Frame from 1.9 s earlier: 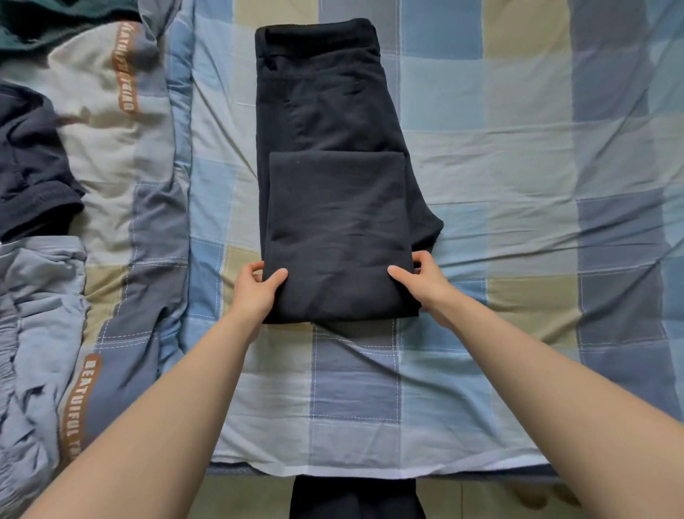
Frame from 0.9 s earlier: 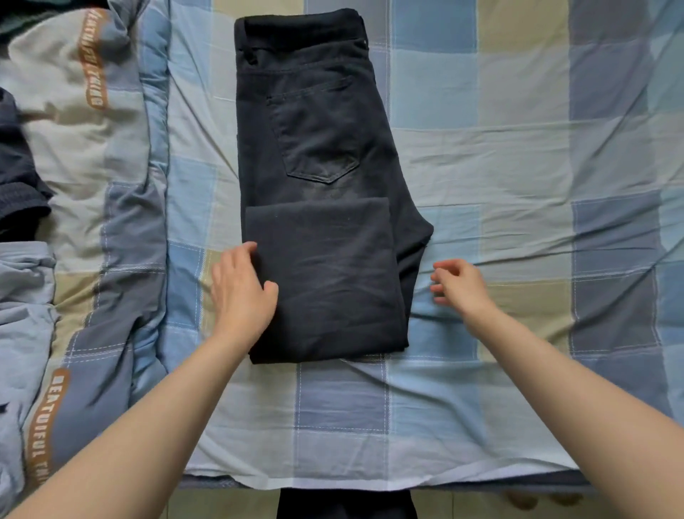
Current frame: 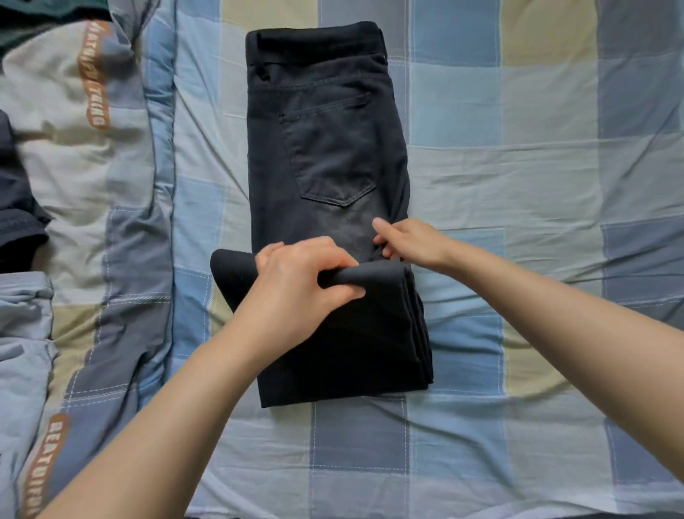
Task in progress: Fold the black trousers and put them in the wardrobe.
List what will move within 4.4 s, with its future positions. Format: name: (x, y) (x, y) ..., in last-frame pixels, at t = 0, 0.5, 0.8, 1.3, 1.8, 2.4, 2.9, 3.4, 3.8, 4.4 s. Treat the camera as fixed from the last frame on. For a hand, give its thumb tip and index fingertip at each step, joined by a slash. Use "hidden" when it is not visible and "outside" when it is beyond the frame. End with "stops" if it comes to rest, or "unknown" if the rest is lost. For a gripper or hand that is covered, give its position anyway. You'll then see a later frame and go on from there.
black trousers: (329, 219) (335, 207) (334, 210) (334, 215) (340, 323) (325, 282) (325, 285) (336, 330) outside hidden
left hand: (364, 288)/(362, 278) (338, 241)/(343, 189) (228, 242)/(294, 228) (260, 258)/(306, 254) (268, 375)/(302, 370) (273, 335)/(273, 313) (271, 297)/(229, 273) (273, 328)/(233, 300) outside/(221, 441) unknown
right hand: (371, 220)/(378, 248) (457, 228)/(438, 204) (428, 223)/(372, 228) (405, 247)/(372, 235) (423, 362)/(384, 341) (405, 288)/(408, 309) (387, 285)/(412, 249) (416, 310)/(435, 274) outside/(665, 443) unknown

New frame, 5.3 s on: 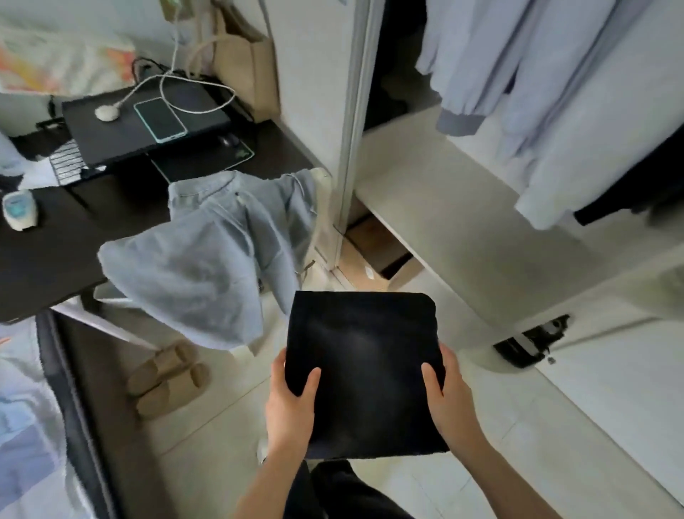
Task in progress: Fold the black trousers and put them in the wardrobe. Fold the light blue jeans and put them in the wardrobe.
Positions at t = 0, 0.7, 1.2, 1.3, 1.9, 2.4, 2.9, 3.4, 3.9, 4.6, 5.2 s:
black trousers: (367, 373) (452, 250) (470, 245) (470, 246) (489, 252) (478, 261) (478, 261) (478, 261) hidden hidden hidden
light blue jeans: (214, 251) (214, 251) (214, 251) (214, 251) (214, 251) (214, 251) (214, 251) (214, 251) (214, 251) (259, 262) (239, 238)
left hand: (316, 366)/(290, 346) (424, 236)/(417, 213) (421, 268)/(441, 242) (421, 261)/(442, 242) (428, 269)/(448, 248) (406, 268)/(416, 251) (302, 310)/(308, 300) (152, 381)/(161, 367) (118, 235)/(124, 233) (175, 216)/(160, 235) (86, 150)/(104, 150)
right hand: (426, 363)/(436, 339) (494, 261)/(512, 262) (458, 283)/(486, 267) (457, 287)/(485, 268) (476, 311)/(498, 287) (446, 289)/(462, 271) (357, 294)/(352, 278) (221, 308)/(211, 293) (195, 175)/(197, 170) (277, 189)/(280, 190) (247, 138)/(246, 144)

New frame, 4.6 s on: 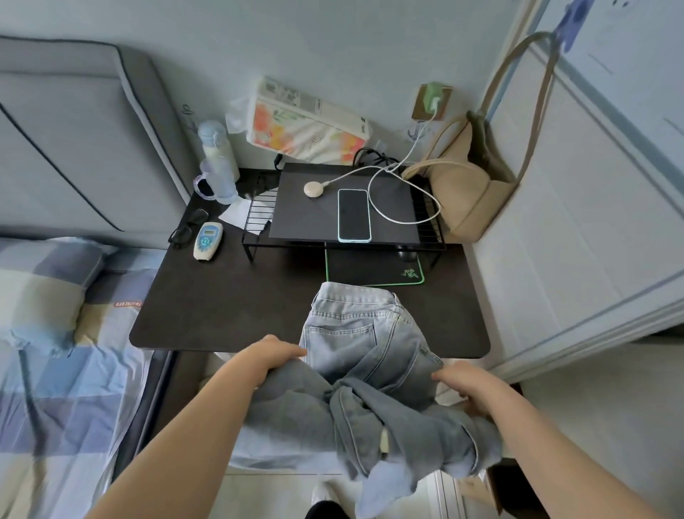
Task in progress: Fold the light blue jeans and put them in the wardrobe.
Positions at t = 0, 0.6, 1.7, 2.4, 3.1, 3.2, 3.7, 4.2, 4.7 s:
light blue jeans: (363, 396) (354, 387) outside outside outside outside outside outside outside
left hand: (309, 353)/(285, 356) (260, 306)/(277, 310) unknown
right hand: (434, 376)/(437, 379) (437, 338)/(431, 334) unknown

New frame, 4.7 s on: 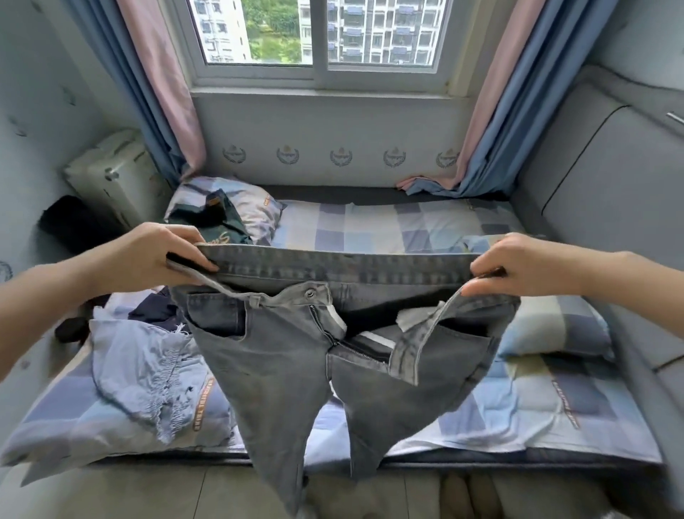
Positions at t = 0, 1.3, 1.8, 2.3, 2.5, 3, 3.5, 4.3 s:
light blue jeans: (337, 358) (355, 304) (342, 311) (343, 324) (343, 335) (341, 342) (346, 342) (351, 341)
left hand: (196, 290)/(215, 277) (295, 217)/(290, 220) (291, 251)/(287, 255) (299, 306)/(293, 299) (293, 350)/(284, 348) (354, 389)/(355, 389) (369, 383)/(379, 383) (370, 392)/(361, 397)
right hand: (460, 290)/(502, 279) (426, 203)/(431, 210) (394, 241)/(397, 243) (385, 293)/(386, 292) (400, 335)/(398, 334) (391, 400)/(396, 389) (414, 387)/(411, 384) (427, 412)/(425, 406)

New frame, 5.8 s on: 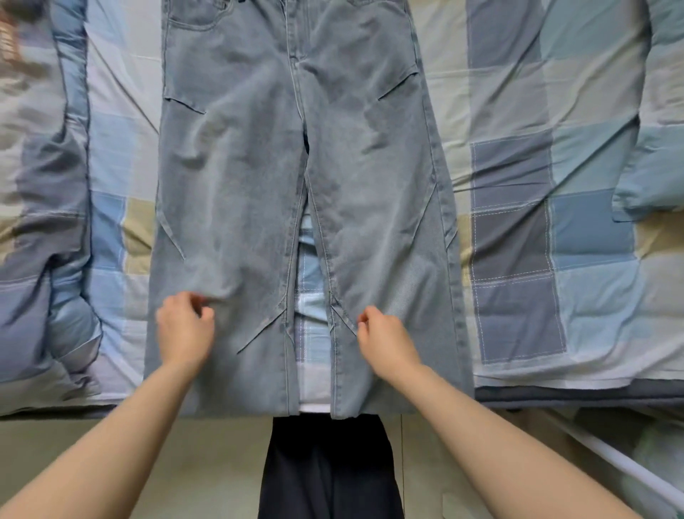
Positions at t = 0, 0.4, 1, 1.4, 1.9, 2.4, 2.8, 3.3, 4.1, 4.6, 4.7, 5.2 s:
light blue jeans: (305, 187) (299, 176) (313, 188) (305, 168) (268, 162) (249, 166) (262, 163) (257, 152) (251, 179) (228, 187) (227, 189) (238, 206)
left hand: (201, 312)/(197, 306) (174, 318)/(160, 327) (291, 153)/(296, 114) (290, 85)/(300, 96) (222, 108)/(222, 94) (158, 75)/(164, 83) (169, 93)/(171, 106) (163, 83)/(168, 97) (156, 70)/(153, 82) (243, 224)/(233, 230) (236, 227)/(230, 231) (160, 251)/(164, 254)
right hand: (362, 321)/(362, 323) (284, 306)/(293, 312) (425, 110)/(454, 117) (344, 73)/(352, 48) (226, 61)/(204, 43) (166, 3)/outside outside outside (297, 129)/(294, 112) (277, 201)/(267, 198) (273, 199)/(266, 200) (314, 163)/(310, 160)

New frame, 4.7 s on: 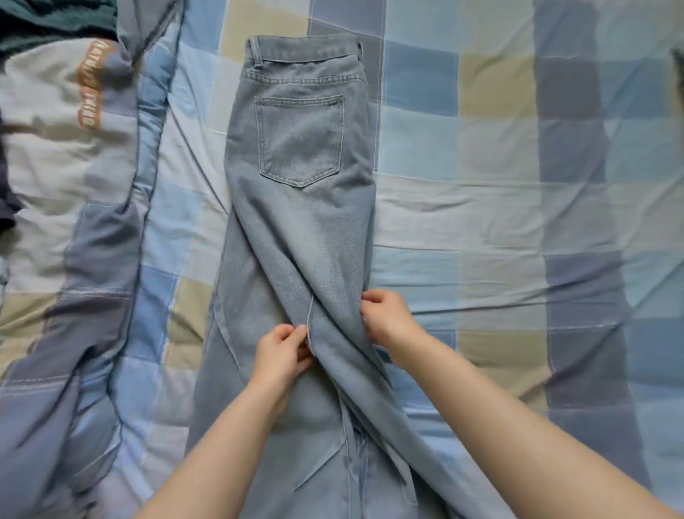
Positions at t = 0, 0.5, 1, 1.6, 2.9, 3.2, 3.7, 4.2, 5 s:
light blue jeans: (299, 284) (304, 301) (308, 317) (308, 335) (290, 316) (292, 326) (292, 322) (290, 323) (290, 345)
left hand: (306, 330)/(304, 338) (216, 350)/(222, 355) (331, 460)/(329, 455) outside outside (229, 368)/(228, 375) (218, 386)/(211, 393) (194, 469)/(192, 479) outside
right hand: (355, 305)/(346, 304) (396, 267)/(394, 265) (383, 399)/(376, 415) outside (369, 501)/(367, 496) (348, 383)/(351, 385) (355, 393)/(357, 393) (351, 486)/(366, 495) outside

